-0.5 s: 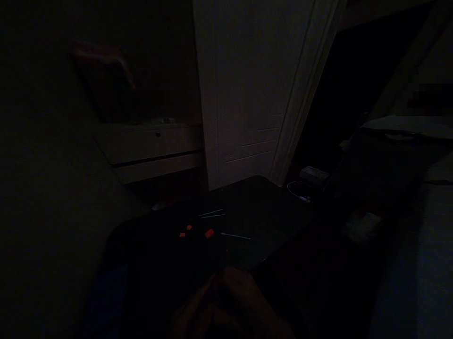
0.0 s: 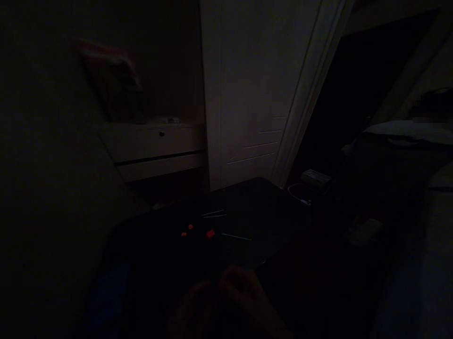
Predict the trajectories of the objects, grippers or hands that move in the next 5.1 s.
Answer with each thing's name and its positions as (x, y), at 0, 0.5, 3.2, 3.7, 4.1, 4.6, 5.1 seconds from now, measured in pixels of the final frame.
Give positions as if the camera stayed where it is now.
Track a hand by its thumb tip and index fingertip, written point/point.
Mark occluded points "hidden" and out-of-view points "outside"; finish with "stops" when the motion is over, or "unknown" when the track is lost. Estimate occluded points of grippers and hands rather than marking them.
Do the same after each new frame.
small dark plastic toy: (214, 287) (210, 288) (181, 288) (181, 286) (191, 288) (202, 302) (206, 295)
left hand: (212, 296)/(207, 286) (203, 291)/(199, 285) (177, 288)/(170, 282) (179, 288)/(174, 281) (189, 287)/(183, 281) (198, 299)/(197, 297) (204, 299)/(206, 287)
right hand: (214, 279)/(217, 292) (210, 313)/(207, 286) unknown

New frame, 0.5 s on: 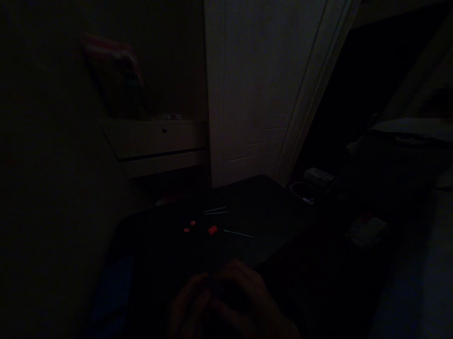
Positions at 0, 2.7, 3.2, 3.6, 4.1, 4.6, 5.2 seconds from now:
small dark plastic toy: (213, 283) (184, 283) (184, 281) (194, 283) (205, 297) (209, 290) (199, 287)
left hand: (206, 286)/(202, 281) (180, 283)/(173, 277) (183, 283)/(177, 276) (192, 283)/(186, 277) (201, 294)/(200, 292) (208, 295)/(209, 283) (198, 280)/(200, 280)

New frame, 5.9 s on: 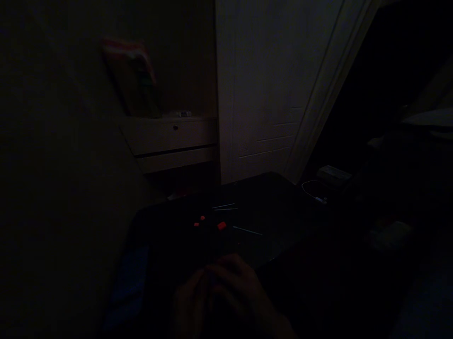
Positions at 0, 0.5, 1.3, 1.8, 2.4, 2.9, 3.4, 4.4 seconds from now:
small dark plastic toy: (211, 280) (220, 269) (218, 278) (226, 275) (220, 275) (218, 282) (220, 279) (224, 289)
left hand: (213, 271)/(216, 288) (222, 266)/(220, 264) (214, 275)/(216, 276) (225, 287)/(222, 277) (218, 269)/(221, 265) (212, 289)/(214, 283) (217, 280)/(215, 278) (222, 301)/(216, 282)
right hand: (214, 282)/(204, 266) (219, 281)/(214, 271) (218, 290)/(217, 280) (224, 274)/(218, 273) (225, 282)/(219, 265) (216, 292)/(212, 276) (220, 287)/(218, 293) (214, 316)/(200, 259)

